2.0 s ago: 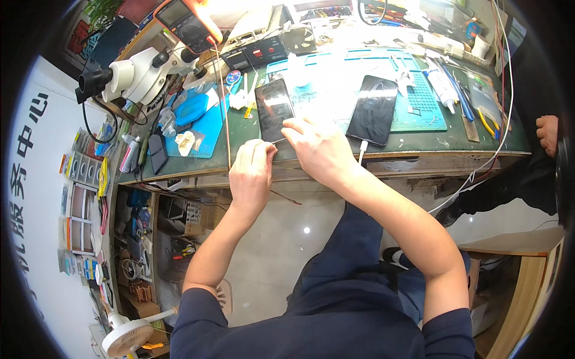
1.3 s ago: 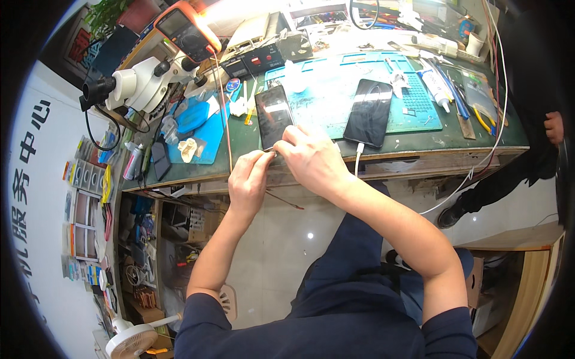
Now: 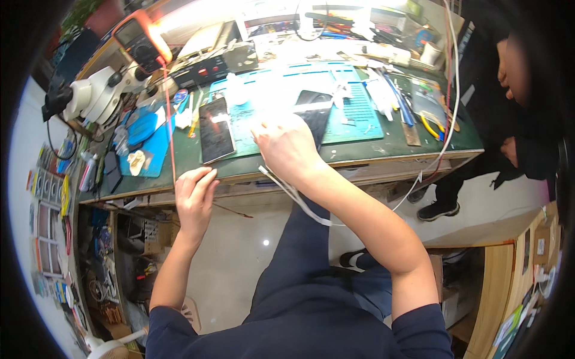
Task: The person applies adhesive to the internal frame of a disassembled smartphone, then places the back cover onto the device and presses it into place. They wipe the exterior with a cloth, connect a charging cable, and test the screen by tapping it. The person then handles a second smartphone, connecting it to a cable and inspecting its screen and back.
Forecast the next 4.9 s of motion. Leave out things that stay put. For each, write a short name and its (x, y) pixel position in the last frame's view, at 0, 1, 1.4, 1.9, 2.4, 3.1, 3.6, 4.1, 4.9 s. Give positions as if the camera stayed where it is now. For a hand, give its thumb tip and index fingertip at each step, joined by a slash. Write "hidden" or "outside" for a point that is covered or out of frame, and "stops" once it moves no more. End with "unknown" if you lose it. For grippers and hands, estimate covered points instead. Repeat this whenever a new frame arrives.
black smartphone with teal frame: (312, 115) (312, 115) (312, 115) (312, 115) (312, 115) (312, 115) (312, 115) (312, 115) (302, 122)
left hand: (216, 183)/(213, 174) (346, 103)/(344, 104) (340, 119)/(336, 114) (346, 116)/(344, 112) (360, 124)/(359, 122) (362, 138)/(363, 135) (364, 143)/(364, 138) (357, 137)/(356, 132) (319, 124)/(291, 100)
right hand: (266, 136)/(267, 136) (354, 113)/(352, 107) (381, 116)/(376, 114) (389, 125)/(386, 117) (388, 127)/(382, 123) (376, 132)/(372, 125) (374, 135)/(371, 127) (369, 134)/(368, 133) (355, 117)/(356, 114)

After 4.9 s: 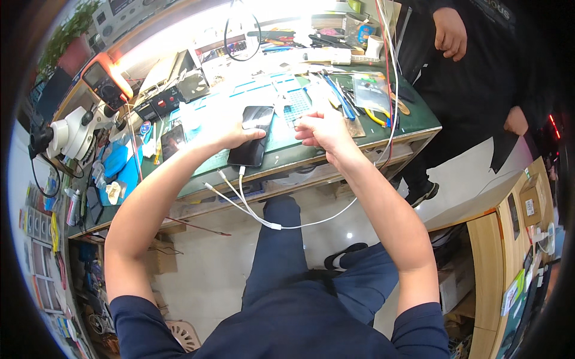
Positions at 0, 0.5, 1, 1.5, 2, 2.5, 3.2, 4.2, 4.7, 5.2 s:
black smartphone with teal frame: (252, 136) (244, 138) (239, 172) (241, 173) (240, 174) (238, 176) (235, 177) (207, 219) (218, 254) (216, 257)
white multi-head charging cable: (322, 222) (322, 217) (325, 241) (324, 237) (325, 236) (323, 241) (317, 245) (319, 232) (328, 239) (332, 235)
small teal SIM tray: (295, 128) (285, 118) (257, 146) (257, 150) (254, 150) hidden hidden hidden hidden hidden
left hand: (266, 135)/(242, 118) (251, 134)/(247, 131) (237, 171)/(238, 157) (242, 172)/(234, 153) (243, 174)/(233, 154) (242, 176)/(230, 156) (238, 176)/(227, 159) (207, 228)/(189, 205) (217, 262)/(196, 239) (219, 259)/(209, 250)
right hand: (296, 122)/(298, 119) (290, 119)/(291, 118) (263, 142)/(263, 141) (262, 146)/(265, 145) (258, 149)/(260, 147) (254, 152)/(257, 151) (251, 168)/(252, 158) (228, 92)/(234, 76) (195, 41)/(199, 34) (193, 32)/(198, 27)

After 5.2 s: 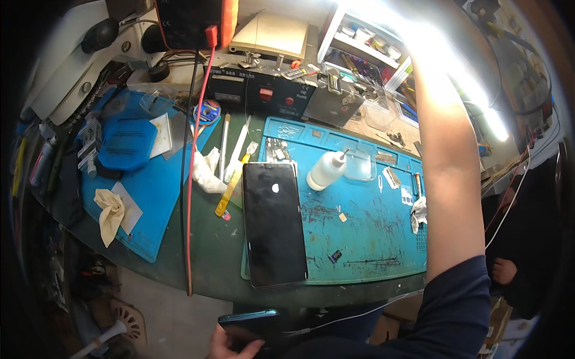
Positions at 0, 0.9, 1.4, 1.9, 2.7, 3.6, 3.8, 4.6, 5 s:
black smartphone with teal frame: (252, 332) (290, 343) (314, 350) (344, 343) (352, 332) (349, 331) (348, 333) (344, 330) (341, 330)
white multi-head charging cable: (355, 316) (378, 344) outside outside outside outside outside outside outside
yellow rubber band: hidden (391, 106) (386, 192) (413, 225) hidden hidden hidden hidden hidden
left hand: (263, 342)/(251, 329) outside/(281, 333) outside/(310, 337) (348, 346)/(346, 322) (350, 336)/(357, 318) (324, 331)/(368, 313) (327, 333)/(371, 316) (339, 326)/(360, 310) (342, 326)/(354, 310)
right hand: (338, 12)/(345, 11) (401, 106)/(397, 106) (397, 184)/(395, 180) (419, 227)/(416, 225) (364, 351)/(360, 344) (360, 343)/(352, 343) (358, 344)/(350, 344) (338, 351)/(332, 348) (341, 349)/(334, 348)

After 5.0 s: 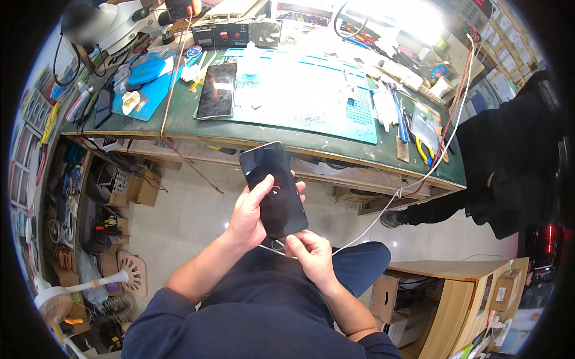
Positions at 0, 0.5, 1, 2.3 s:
black smartphone with teal frame: (274, 190) (217, 156) (275, 214) (264, 217)
white multi-head charging cable: (346, 246) (342, 233) (332, 242) (332, 242)
yellow rubber band: hidden hidden (313, 180) (266, 218)
left hand: (269, 177)/(288, 173) (205, 143)/(216, 125) (280, 213)/(284, 193) (261, 215)/(248, 184)
right hand: (289, 239)/(284, 240) (250, 247)/(250, 234) (319, 183)/(321, 174) (271, 260)/(291, 264)

